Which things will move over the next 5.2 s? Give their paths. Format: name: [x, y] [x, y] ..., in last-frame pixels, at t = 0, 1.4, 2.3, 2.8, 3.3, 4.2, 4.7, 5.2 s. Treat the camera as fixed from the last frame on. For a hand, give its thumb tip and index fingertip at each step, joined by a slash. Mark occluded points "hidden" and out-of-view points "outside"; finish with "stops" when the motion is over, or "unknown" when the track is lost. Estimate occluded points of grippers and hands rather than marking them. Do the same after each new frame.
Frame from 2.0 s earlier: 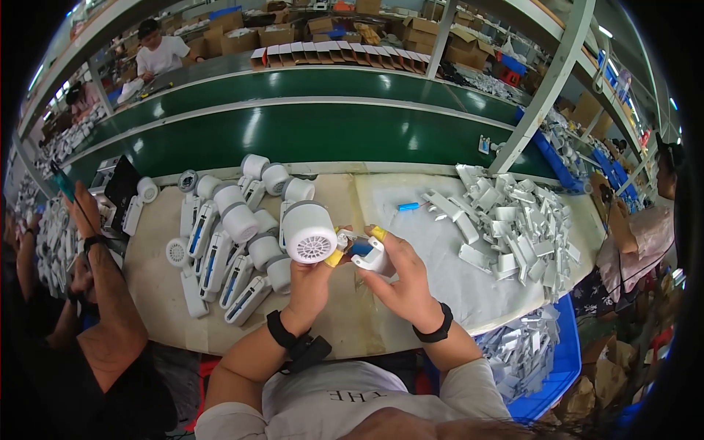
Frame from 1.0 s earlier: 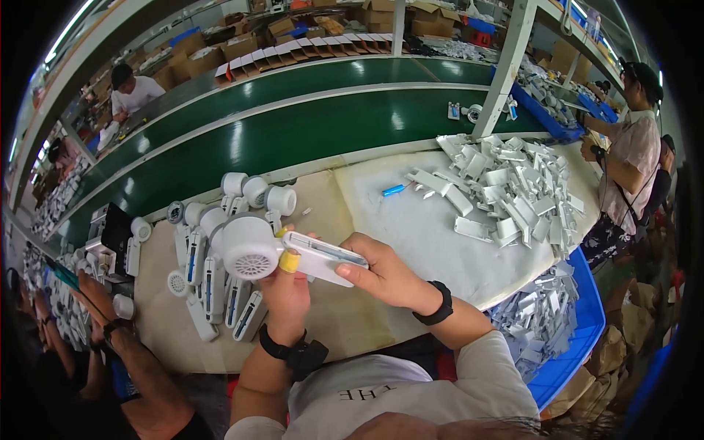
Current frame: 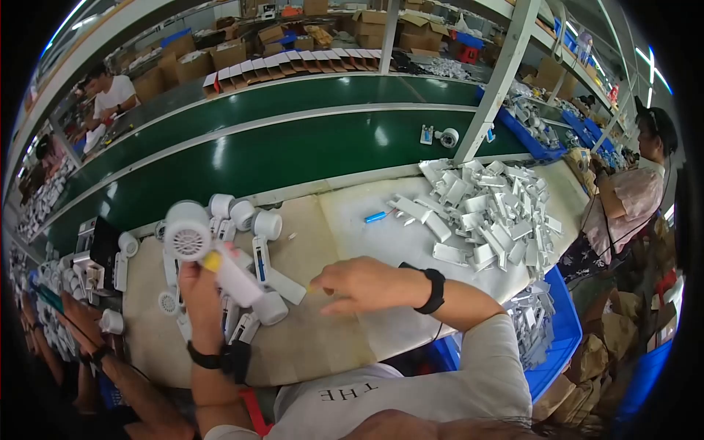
white handheld fan: [200, 242] [142, 284] [142, 284] hidden hidden hidden hidden hidden
white handheld fan: [444, 137] [360, 231] [347, 255] [359, 251] [356, 257] [306, 238] [292, 235] [291, 240]
white plastic handle cover: [238, 280] [139, 300] [139, 300] hidden hidden hidden hidden hidden
white plastic handle cover: hidden hidden hidden hidden hidden [393, 208] [396, 207] [326, 253]
left hand: [206, 256]/[205, 239] [327, 255]/[324, 227] [311, 259]/[325, 262] [331, 269]/[333, 268] [342, 288]/[332, 271] [310, 257]/[322, 250] [305, 252]/[310, 236] [304, 252]/[305, 238]
right hand: [328, 302]/[323, 281] [385, 233]/[363, 204] [380, 272]/[357, 234] [379, 269]/[367, 216] [376, 269]/[354, 230] [401, 212]/[400, 193] [398, 213]/[398, 197] [334, 261]/[323, 231]

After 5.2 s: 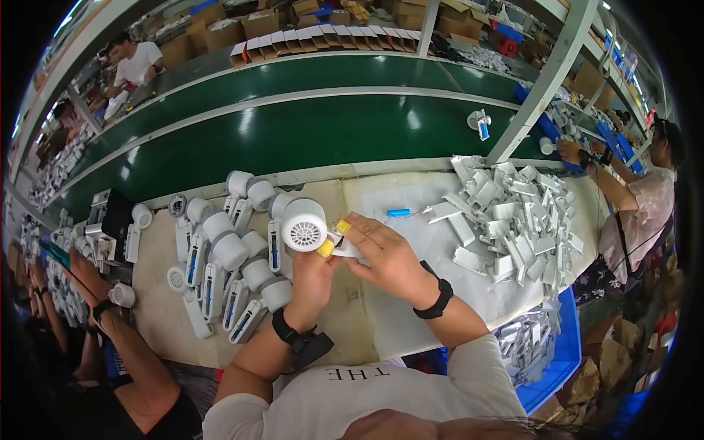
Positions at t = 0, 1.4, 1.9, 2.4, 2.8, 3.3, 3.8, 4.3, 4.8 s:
white handheld fan: [312, 230] [138, 197] [156, 225] [156, 225] hidden hidden hidden hidden hidden
white handheld fan: [479, 122] [479, 122] [459, 117] [392, 164] [355, 244] [382, 244] [369, 234] [378, 232] [425, 252]
white plastic handle cover: [348, 247] [152, 235] [147, 251] [147, 251] hidden hidden hidden hidden hidden
left hand: [325, 242]/[327, 227] [144, 217]/[138, 210] [131, 252]/[119, 235] [334, 208]/[344, 195] [334, 227]/[347, 224] [356, 245]/[366, 245] [366, 256]/[369, 252] [372, 272]/[368, 254] [364, 288]/[365, 288]
right hand: [354, 255]/[347, 225] [415, 164]/[416, 158] [453, 133]/[464, 134] [375, 207]/[387, 196] [379, 276]/[393, 231] [402, 263]/[407, 213] [406, 251]/[408, 213] [408, 259]/[395, 214] [399, 277]/[394, 249]

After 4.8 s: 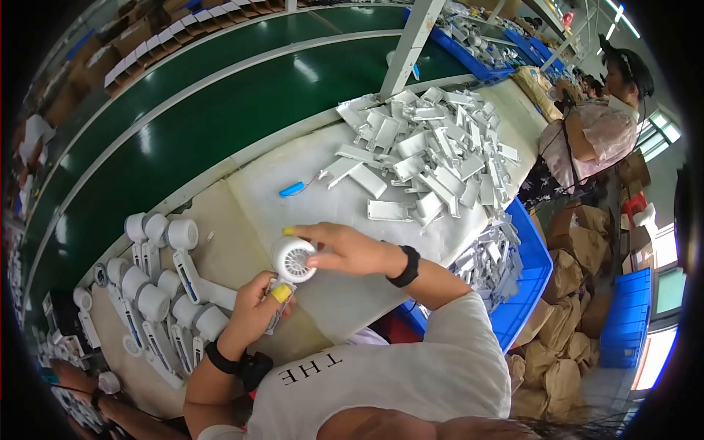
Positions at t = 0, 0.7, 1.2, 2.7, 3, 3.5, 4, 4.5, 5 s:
white handheld fan: [290, 267] [219, 251] [200, 251] [209, 255] [205, 260] [176, 270] [156, 296] [69, 294] [87, 313]
white handheld fan: hidden [371, 65] [371, 65] [371, 65] [371, 65] [371, 65] [371, 65] [371, 65] [335, 71]
white plastic handle cover: [389, 210] [370, 210] [337, 240] [248, 260] [245, 261] [225, 269] [219, 290] [173, 319] [137, 342]
left hand: [282, 288]/[284, 284] [240, 257]/[249, 241] [211, 259]/[211, 239] [229, 259]/[227, 240] [227, 264]/[226, 245] [196, 264]/[195, 241] [172, 293]/[175, 260] [85, 310]/[77, 303] [96, 321]/[76, 307]
right hand: [311, 263]/[296, 235] [373, 219]/[358, 201] [350, 245]/[353, 232] [268, 267]/[251, 226] [268, 267]/[248, 228] [252, 270]/[247, 235] [251, 305]/[267, 276] [306, 111]/[308, 92] [343, 77]/[342, 65]

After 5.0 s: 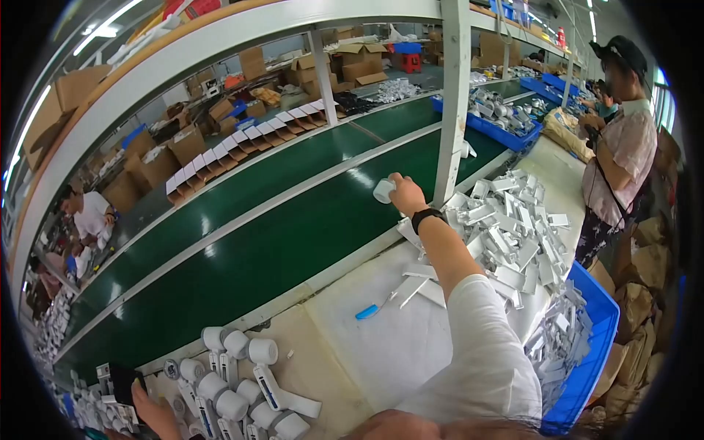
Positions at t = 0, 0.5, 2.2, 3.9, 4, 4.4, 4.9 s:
white handheld fan: [155, 396] [176, 415] [176, 415] [176, 415] [176, 415] hidden hidden
white handheld fan: [386, 190] [333, 353] [355, 375] [314, 357] [315, 358] [299, 361] [297, 362]
white plastic handle cover: [216, 433] outside outside outside outside hidden hidden
white plastic handle cover: hidden hidden hidden hidden hidden [488, 281] [435, 307]
left hand: [160, 403]/[141, 386] [360, 356]/[335, 322] [359, 375]/[360, 366] [328, 355]/[328, 338] [327, 357]/[326, 339] [304, 360]/[305, 340] [315, 357]/[318, 336]
right hand: [394, 191]/[390, 178] [345, 331]/[333, 307] [395, 346]/[378, 335] [362, 368]/[362, 356] [367, 367]/[367, 354] [487, 283]/[492, 263] [435, 321]/[431, 298]

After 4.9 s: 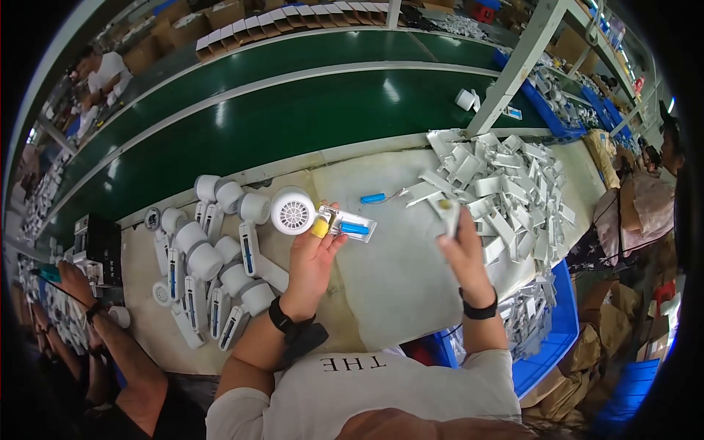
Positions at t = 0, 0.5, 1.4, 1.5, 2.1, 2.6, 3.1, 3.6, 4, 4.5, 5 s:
white handheld fan: [306, 216] [295, 221] [263, 227] [260, 232] [118, 264] [130, 270] [146, 277] stops
white handheld fan: [468, 100] [468, 100] [468, 100] [468, 100] [468, 100] [414, 77] [331, 265] [371, 250] [371, 252] [365, 246] [368, 252]
white plastic handle cover: [451, 218] [336, 234] [322, 248] [324, 257] hidden hidden [151, 305] stops
left hand: [317, 224]/[325, 205] [307, 228]/[317, 208] [289, 234]/[297, 210] [288, 239]/[294, 215] [122, 281]/[114, 270] [153, 257]/[145, 239] [315, 232]/[332, 217] [336, 249]/[344, 243] [349, 259]/[352, 255] [358, 272]/[350, 253] [350, 269]/[351, 265]
right hand: [445, 233]/[448, 209] [343, 253]/[345, 211] [344, 263]/[353, 258] [341, 279]/[356, 268] [423, 115]/[426, 95] [414, 94]/[418, 81] [392, 251]/[362, 207] [390, 268]/[393, 209] [394, 260]/[392, 203] [389, 259]/[376, 201] [380, 255]/[375, 215]

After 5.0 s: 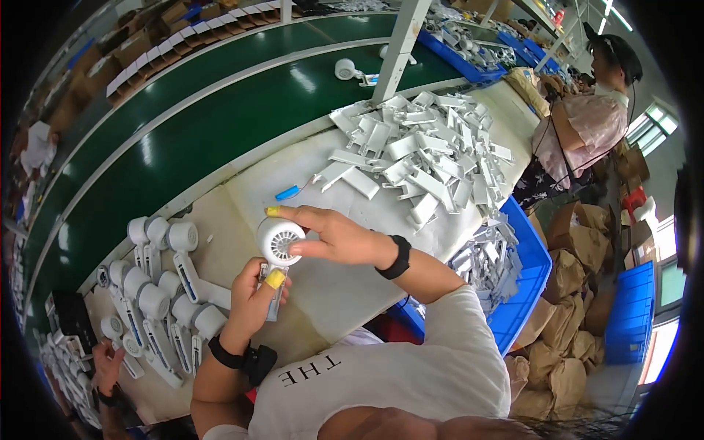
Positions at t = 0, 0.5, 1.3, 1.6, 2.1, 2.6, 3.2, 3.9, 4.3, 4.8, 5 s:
white handheld fan: [278, 251] [233, 236] [226, 249] [199, 257] [210, 250] [87, 321] [111, 329] stops
white handheld fan: [351, 71] [351, 71] [351, 71] [351, 71] [351, 71] [351, 71] [288, 88] [237, 282] [256, 295] [268, 277] [268, 279]
white plastic handle cover: hidden [415, 175] [265, 240] [260, 249] [268, 266] [169, 325] [119, 355] stops
left hand: [276, 271]/[278, 267] [252, 245]/[261, 231] [250, 249]/[247, 233] [225, 254]/[217, 233] [232, 267]/[220, 233] [95, 329]/[88, 327] [144, 273]/[149, 261] [264, 254]/[263, 239] [261, 256]/[275, 249] [284, 277]/[284, 267] [284, 276]/[283, 266]
right hand: [297, 249]/[281, 212] [419, 187]/[421, 165] [273, 260]/[259, 225] [276, 256]/[274, 227] [281, 281]/[296, 260] [318, 114]/[316, 105] [301, 106]/[310, 99] [293, 275]/[283, 211] [323, 276]/[295, 221] [326, 248]/[312, 224] [329, 259]/[310, 216]

